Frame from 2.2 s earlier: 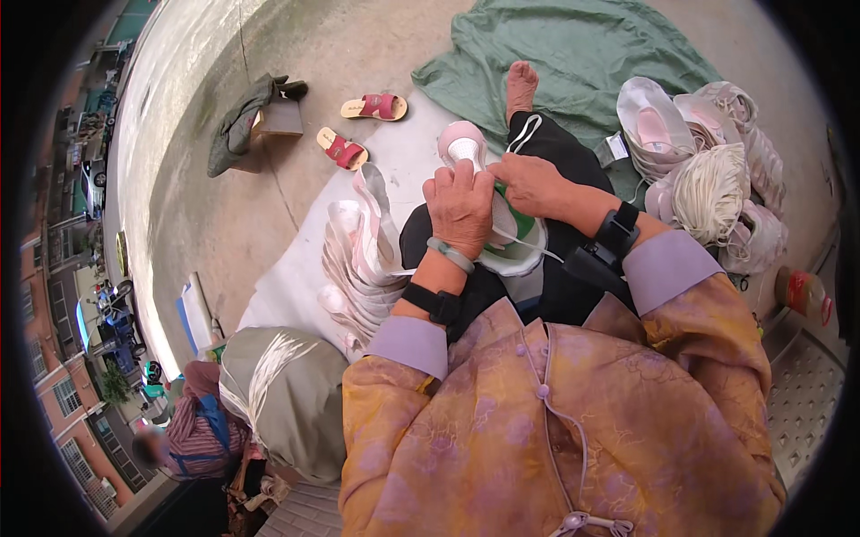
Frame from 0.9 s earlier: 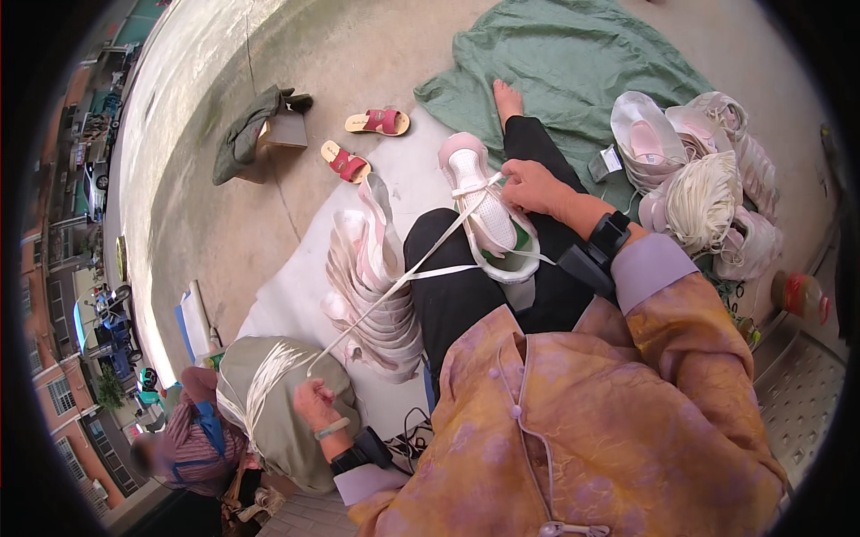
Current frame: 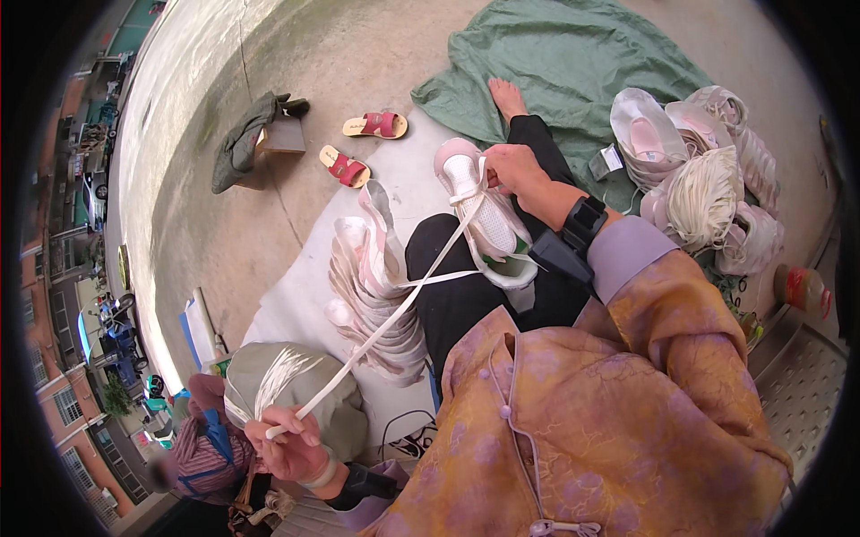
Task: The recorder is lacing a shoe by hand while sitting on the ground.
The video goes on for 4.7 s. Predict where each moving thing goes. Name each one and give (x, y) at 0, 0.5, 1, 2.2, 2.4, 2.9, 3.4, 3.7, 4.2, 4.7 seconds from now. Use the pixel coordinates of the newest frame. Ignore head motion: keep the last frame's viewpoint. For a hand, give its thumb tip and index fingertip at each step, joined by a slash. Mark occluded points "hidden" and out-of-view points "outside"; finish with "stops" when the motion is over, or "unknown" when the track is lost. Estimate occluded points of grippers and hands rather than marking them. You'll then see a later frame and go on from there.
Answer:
white shoelace: (468, 219) (465, 223) (465, 225) (468, 228) (470, 229) (464, 226) (458, 239) (453, 239) (443, 249) (437, 249)
left hand: (265, 445)/(275, 441) (324, 386)/(333, 384) (347, 391)/(353, 390) (389, 402)/(394, 408) (395, 408)/(400, 415) (347, 464)/(352, 469) (285, 426)/(282, 407) (367, 350)/(363, 315) (394, 283)/(398, 270) (408, 272)/(416, 268)
right hand: (482, 164)/(479, 166) (481, 163)/(484, 167) (490, 171)/(489, 171) (474, 183)/(488, 186) (479, 211)/(490, 187) (477, 211)/(477, 189) (532, 274)/(518, 229) (566, 312)/(540, 280) unknown

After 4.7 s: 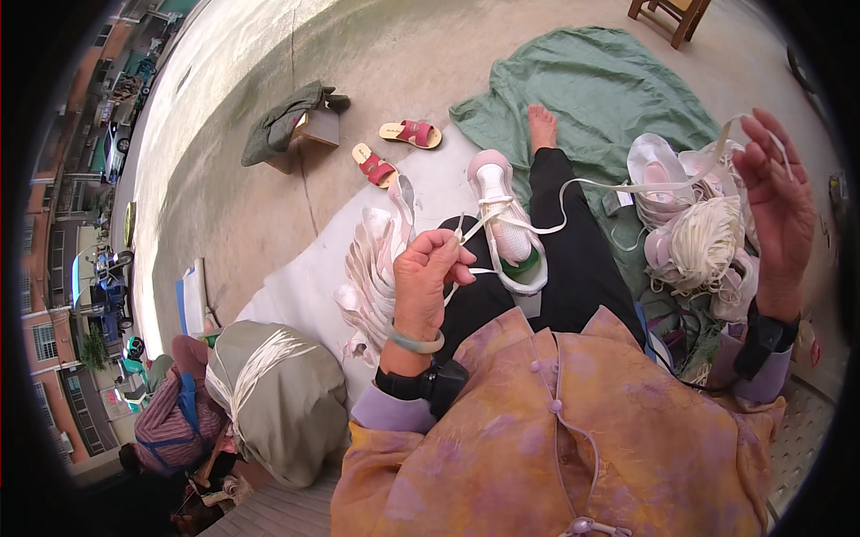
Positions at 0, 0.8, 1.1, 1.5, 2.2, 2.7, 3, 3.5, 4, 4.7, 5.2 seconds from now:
white shoelace: (497, 211) (523, 199) (537, 203) (533, 207) (527, 204) (527, 205) (527, 205) (552, 255) (534, 253) (526, 250) (522, 241)
left hand: (452, 241)/(460, 240) (521, 223)/(526, 231) (536, 234)/(539, 240) (527, 228)/(530, 236) (529, 235)/(533, 244) (531, 242)/(538, 250) (532, 242)/(538, 254) (542, 282)/(539, 292) (544, 338)/(536, 334) (565, 320)/(543, 320) (537, 288)/(526, 295)
right hand: (730, 168)/(701, 135) (539, 217)/(537, 207) (559, 201)/(562, 202) (581, 196)/(572, 215) (545, 225)/(533, 230) (543, 229)/(533, 235) (540, 234)/(530, 232) (630, 155)/(626, 161) (785, 159)/(781, 152) (550, 201)/(554, 198) (530, 194)/(530, 196)

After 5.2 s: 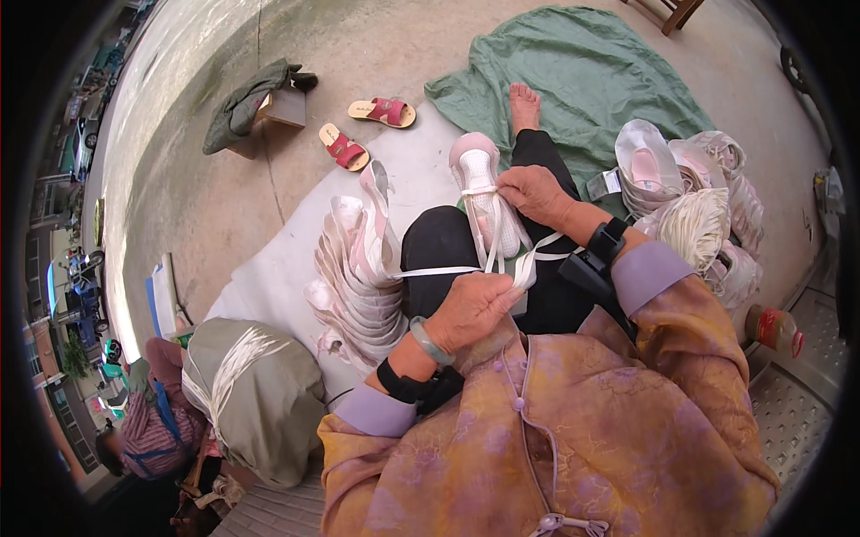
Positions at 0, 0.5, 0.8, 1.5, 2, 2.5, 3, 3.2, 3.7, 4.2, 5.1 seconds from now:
white shoelace: (496, 242) (495, 236) (496, 235) (502, 236) (513, 259) (496, 254) (501, 241) stops
left hand: (517, 295)/(504, 301) (520, 276)/(511, 288) (521, 279)/(511, 290) (522, 276)/(518, 294) (575, 382)/(559, 378) (542, 333)/(517, 338) (540, 283)/(516, 291) (542, 284)/(527, 294) (536, 285)/(522, 296) (527, 278)/(515, 287) (532, 284)/(514, 293)
right hand: (501, 188)/(500, 190) (504, 169)/(500, 171) (491, 175)/(489, 177) (505, 216)/(495, 179) (505, 218)/(494, 184) (504, 193)/(502, 190) (500, 181)/(499, 178) (503, 184)/(504, 183) (498, 177)/(492, 181) (496, 158)/(495, 166) (494, 170)/(494, 167)

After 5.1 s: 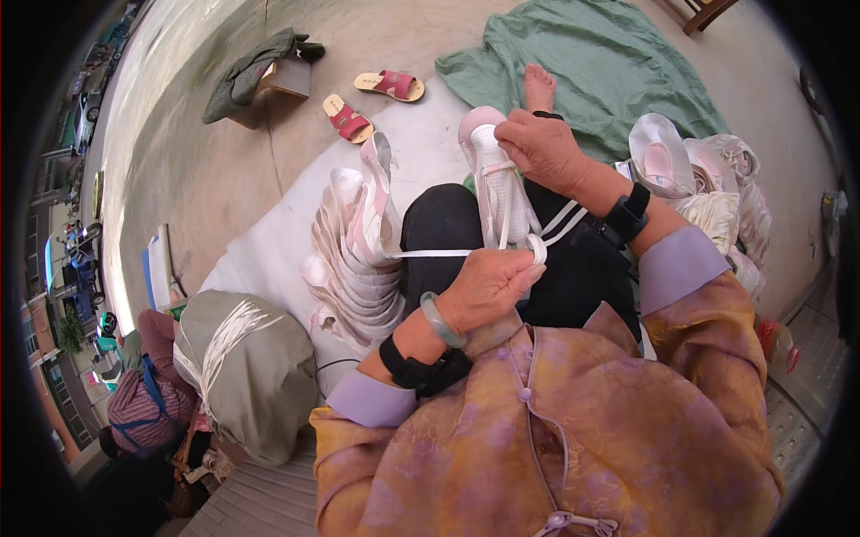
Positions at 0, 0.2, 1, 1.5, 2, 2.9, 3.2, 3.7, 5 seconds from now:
pink and white shoe upper: (499, 183) (500, 192) (501, 187) (506, 202) (501, 193) (498, 185) (502, 183) (499, 184) (499, 197)
white shoelace: (505, 222) (508, 227) (515, 222) (519, 247) (512, 241) (513, 229) (511, 230) (510, 226) (532, 263)
left hand: (540, 272)/(520, 280) (548, 271)/(532, 275) (557, 265)/(540, 270) (606, 291)/(583, 290) (611, 297)/(590, 294) (571, 297)/(547, 298) (549, 292)/(529, 298) (544, 294)/(529, 302) (603, 413)/(580, 406)
right hand: (506, 148)/(506, 146) (492, 176)/(491, 177) (499, 166)/(495, 154) (486, 180)/(487, 174) (487, 167)/(483, 158) (515, 150)/(512, 147) (515, 173)/(512, 161) (518, 155)/(517, 153) (473, 140)/(498, 144)

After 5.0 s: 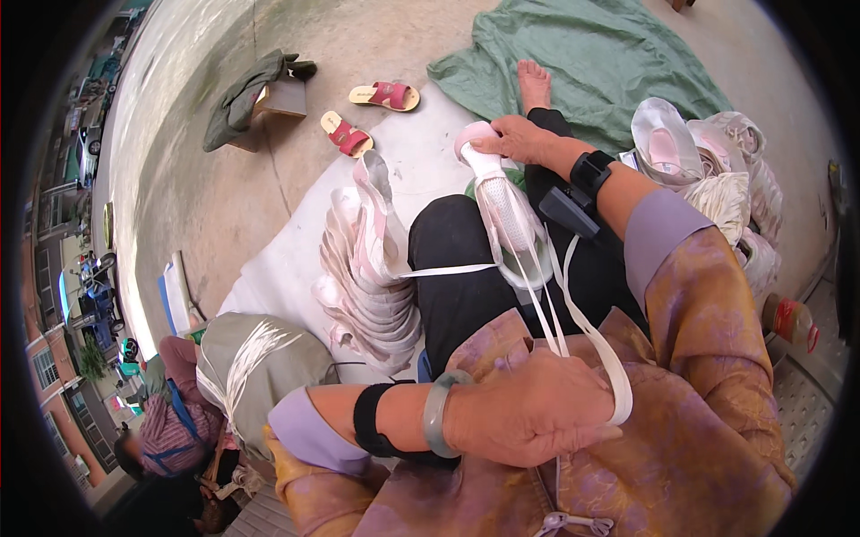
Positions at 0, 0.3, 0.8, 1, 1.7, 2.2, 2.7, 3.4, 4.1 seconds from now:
white shoelace: (529, 282) (527, 276) (544, 246) (542, 239) (534, 253) (510, 196) (507, 197) (498, 197) (508, 196)
left hand: (606, 431)/(584, 424) (604, 407)/(603, 393) (663, 369)/(648, 357) (668, 368)/(656, 355) (652, 385)/(641, 369) (372, 330)/(395, 331) (403, 261)/(388, 241) (477, 237)/(470, 208) (417, 256)/(414, 254)
right hand: (470, 149)/(497, 148) (518, 174)/(528, 167) (551, 214)/(550, 207) (558, 211)/(551, 202) (528, 235)/(513, 201) (621, 234)/(632, 233) (591, 196)/(590, 184) (532, 196)/(532, 190) (621, 201)/(618, 189)

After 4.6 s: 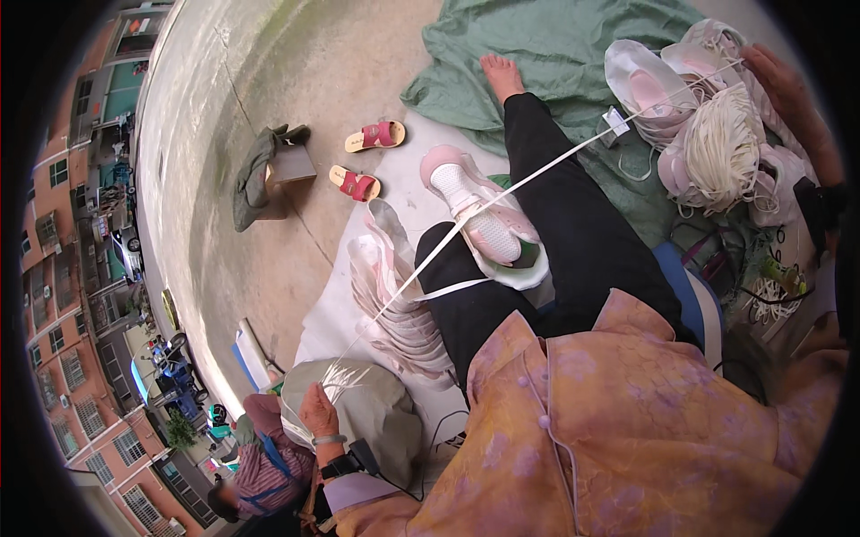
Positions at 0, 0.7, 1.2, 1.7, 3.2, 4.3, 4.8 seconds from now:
white shoelace: (477, 211) (478, 218) (488, 213) (487, 208) (480, 206) (445, 213) (427, 252)
left hand: (319, 386)/(318, 388) (414, 315)/(428, 322) (497, 236)/(500, 227) (492, 235)/(495, 214) (493, 245)/(485, 218) (460, 223)/(459, 222) (473, 207)/(459, 205)
right hand: (491, 69)/(484, 59) (603, 232)/(597, 235) (511, 203)/(507, 213) (504, 196)/(506, 207) (496, 197)/(505, 190) (494, 240)/(467, 218) (500, 233)/(475, 209)

